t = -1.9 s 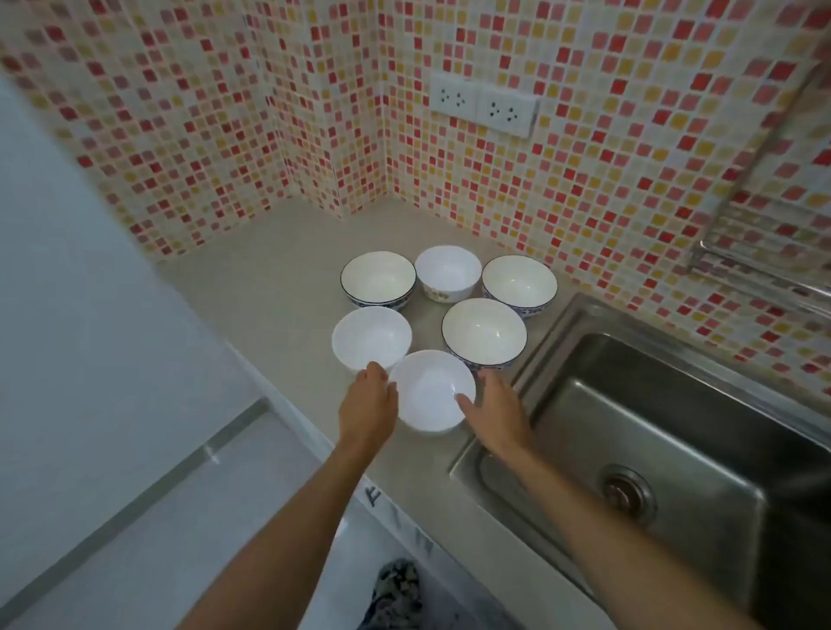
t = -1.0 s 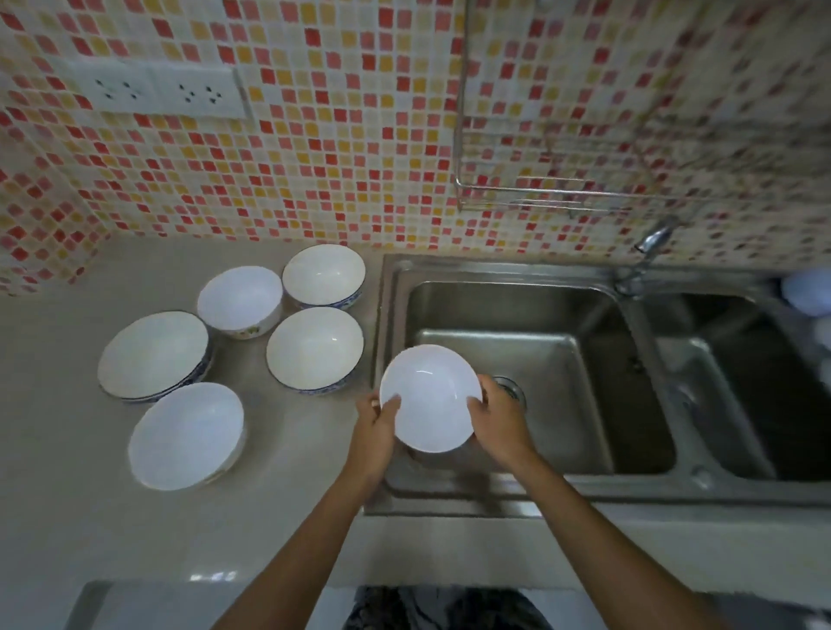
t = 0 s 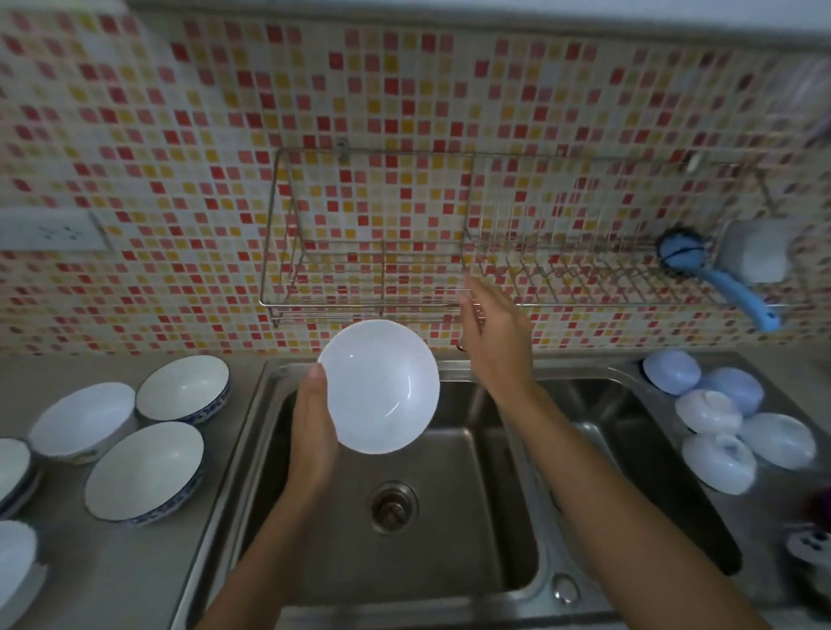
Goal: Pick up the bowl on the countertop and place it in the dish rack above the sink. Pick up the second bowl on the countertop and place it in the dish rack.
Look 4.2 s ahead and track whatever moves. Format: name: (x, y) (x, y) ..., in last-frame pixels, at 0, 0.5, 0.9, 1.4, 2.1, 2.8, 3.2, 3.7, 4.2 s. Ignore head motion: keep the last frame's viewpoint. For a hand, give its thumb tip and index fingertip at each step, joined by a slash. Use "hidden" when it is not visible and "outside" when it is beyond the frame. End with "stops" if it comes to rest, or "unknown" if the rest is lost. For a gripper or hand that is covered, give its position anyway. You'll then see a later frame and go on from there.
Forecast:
white bowl with bear print: (378, 386) (371, 255) (410, 259) (419, 265) (428, 262) stops
left hand: (318, 364)/(335, 355) (374, 239)/(338, 209) (423, 290)/(418, 226) (420, 289)/(430, 242) (410, 280)/(411, 248) (379, 315)/(370, 278) (189, 431)/(168, 392) outside outside
right hand: (460, 298)/(465, 275) (441, 287)/(456, 269) (445, 289)/(461, 276) (446, 292)/(464, 274) (443, 294)/(460, 277) (414, 339)/(444, 304) (221, 457)/(243, 419) outside/(42, 535) (21, 562)/(39, 532)

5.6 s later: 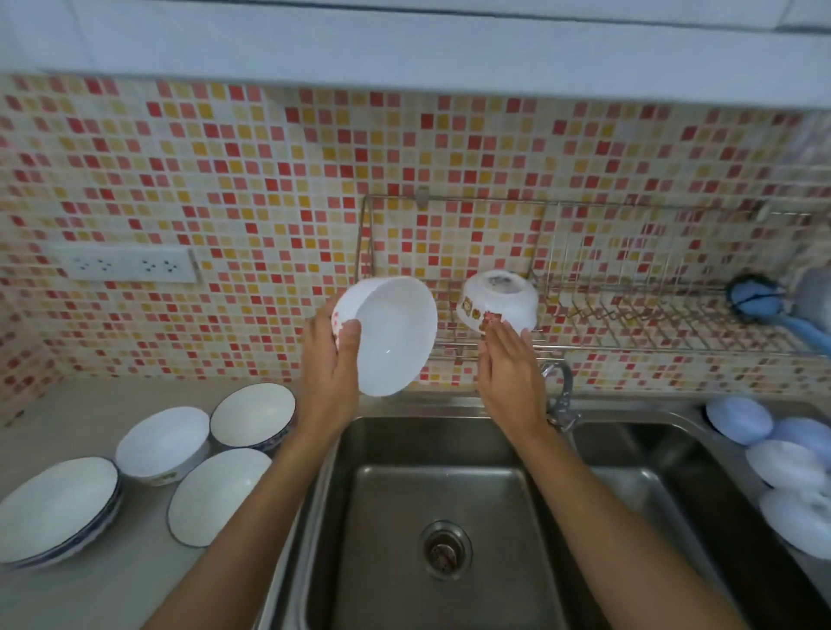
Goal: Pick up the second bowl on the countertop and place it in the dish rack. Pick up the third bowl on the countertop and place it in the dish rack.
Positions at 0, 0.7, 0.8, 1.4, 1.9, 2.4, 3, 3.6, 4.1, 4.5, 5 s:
white bowl with colorful cartoon print: (386, 334) (416, 296) stops
white bowl with small printed pattern: (164, 446) (164, 446) (164, 446) (164, 446) (164, 446) (164, 446) (164, 446) (164, 446) (162, 437) (164, 413) (271, 418)
left hand: (360, 321)/(345, 294) (442, 332)/(432, 265) (440, 333)/(431, 265) (439, 326)/(427, 284) (431, 316)/(427, 303) (437, 317)/(419, 299) (368, 399)/(355, 355) (140, 433)/(118, 411) (136, 425)/(130, 416) (133, 391)/(139, 404) (237, 387)/(255, 397)
right hand: (485, 344)/(490, 328) (484, 350)/(489, 328) (485, 350)/(488, 329) (481, 350)/(487, 329) (482, 349)/(488, 329) (483, 350)/(487, 330) (395, 425)/(411, 385) (184, 448)/(210, 440) (183, 438)/(204, 448) (206, 420)/(202, 439) (320, 415)/(317, 439)

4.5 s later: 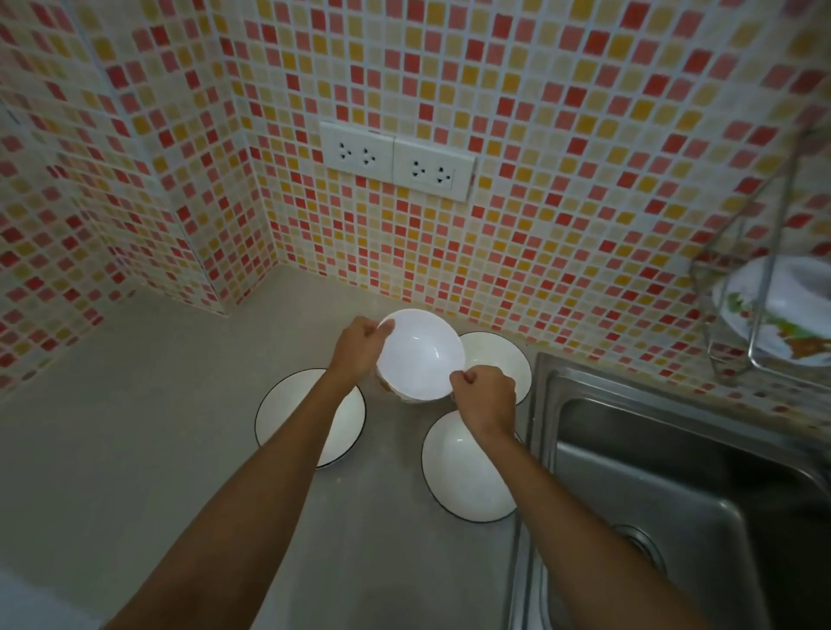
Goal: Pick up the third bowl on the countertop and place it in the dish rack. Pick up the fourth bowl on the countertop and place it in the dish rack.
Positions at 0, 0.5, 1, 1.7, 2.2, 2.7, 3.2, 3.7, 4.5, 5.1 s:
white bowl with small printed pattern: (421, 355) (570, 412) (714, 483) outside outside outside outside outside stops
left hand: (391, 321)/(385, 331) (543, 367)/(543, 376) (699, 446)/(684, 431) outside outside outside outside outside outside (686, 485)/(670, 428)
right hand: (462, 375)/(462, 398) (636, 431)/(632, 461) outside outside outside outside outside outside outside outside

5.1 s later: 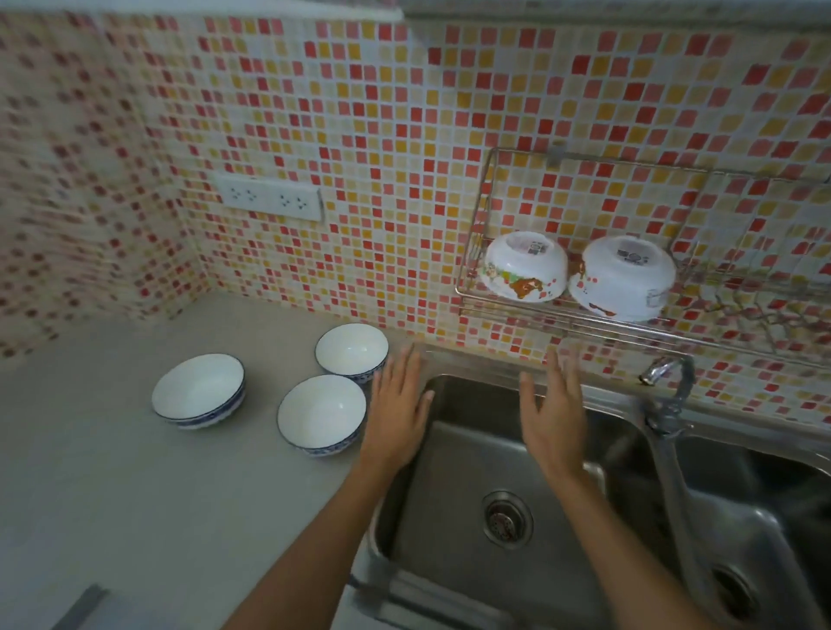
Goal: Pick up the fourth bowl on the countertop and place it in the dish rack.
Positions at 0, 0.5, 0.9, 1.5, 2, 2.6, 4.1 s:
bowl with blue floral bands: (322, 414) (322, 414) (319, 414) (371, 388) (450, 351) (528, 289) (540, 249)
left hand: (431, 387)/(420, 348) (273, 405)/(262, 394) (282, 416)/(285, 427) (337, 357)/(353, 362) (397, 312)/(422, 310) (473, 243)/(488, 245) (571, 275)/(571, 234)
right hand: (523, 373)/(552, 343) (351, 403)/(382, 392) (356, 429)/(368, 417) (409, 408)/(410, 405) (590, 305)/(601, 295) (615, 329)/(626, 319) (614, 333)/(621, 313)

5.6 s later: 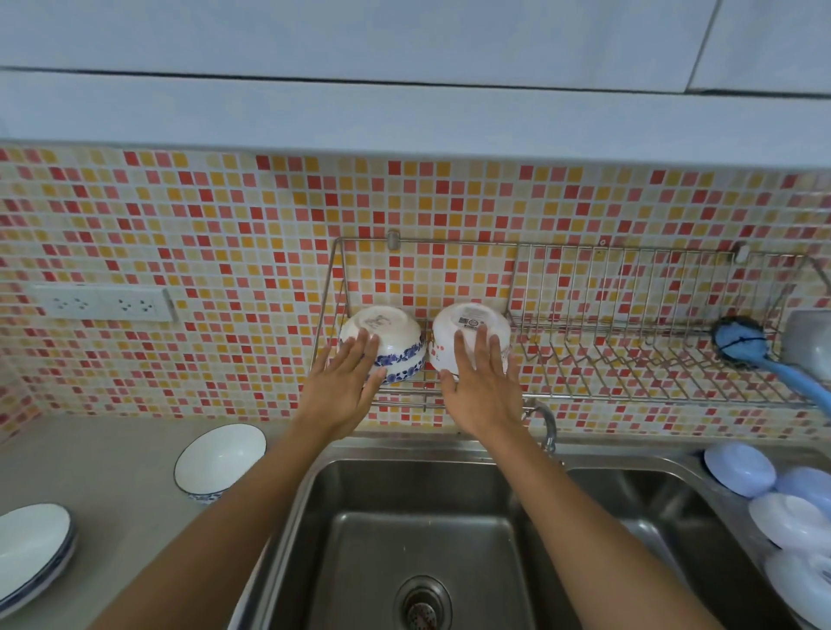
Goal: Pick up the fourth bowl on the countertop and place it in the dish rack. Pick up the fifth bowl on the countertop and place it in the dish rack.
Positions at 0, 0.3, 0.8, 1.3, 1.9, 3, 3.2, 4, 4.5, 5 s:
bowl with dark blue patterned border: (31, 555) (31, 555) (31, 555) (31, 555) (36, 559) (261, 463) (306, 445) (416, 338) (473, 276) (471, 327)
left hand: (382, 371)/(374, 331) (381, 375)/(368, 339) (366, 421)/(351, 374) (93, 543)/(86, 511) outside (172, 453)/(204, 447) (215, 437)/(249, 424) (365, 303)/(370, 294) (489, 294)/(485, 249) (486, 354)/(499, 322)
right hand: (444, 368)/(461, 329) (452, 369)/(479, 336) (432, 422)/(453, 385) (194, 527)/(207, 494) (17, 569)/(70, 554) (293, 463)/(296, 483) (395, 429)/(398, 413) (492, 394)/(498, 377) stops

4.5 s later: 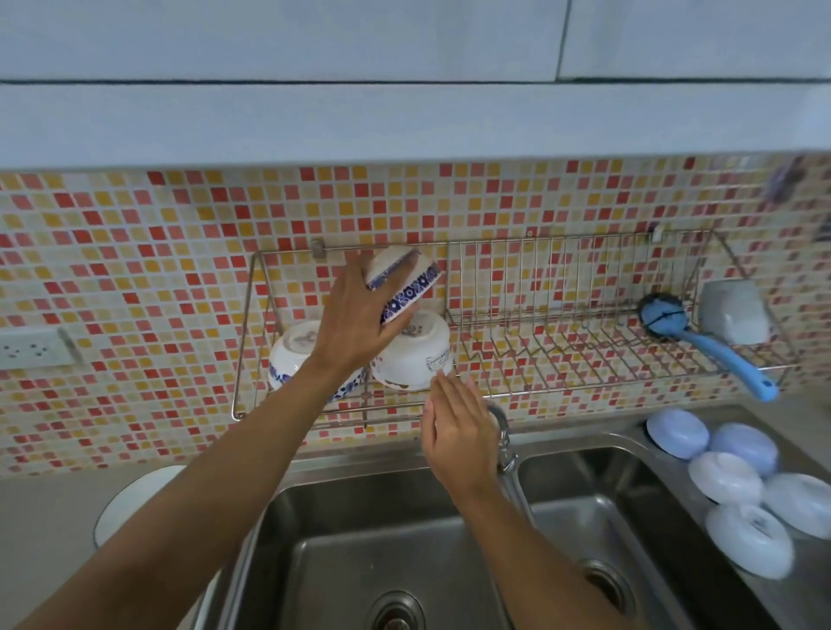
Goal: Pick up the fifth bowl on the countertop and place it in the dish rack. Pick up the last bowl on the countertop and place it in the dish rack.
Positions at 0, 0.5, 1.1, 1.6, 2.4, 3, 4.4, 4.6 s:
bowl with dark blue patterned border: (400, 282) (409, 333) (413, 344) stops
blue-patterned bowl with dark rim: (135, 505) (135, 505) (135, 505) (135, 505) (135, 505) (135, 505) (163, 535) (167, 519)
left hand: (415, 300)/(406, 254) (424, 360)/(434, 325) (410, 393)/(422, 325) (339, 375)/(328, 351) (295, 446)/(279, 401) (130, 563)/(117, 530) (92, 527)/(122, 522) (90, 512)/(131, 492)
right hand: (431, 401)/(436, 383) (433, 400)/(435, 380) (432, 402)/(436, 383) (418, 398)/(434, 369) (409, 431)/(436, 387) (272, 544)/(276, 530) (202, 558)/(207, 547) (209, 529)/(224, 525)

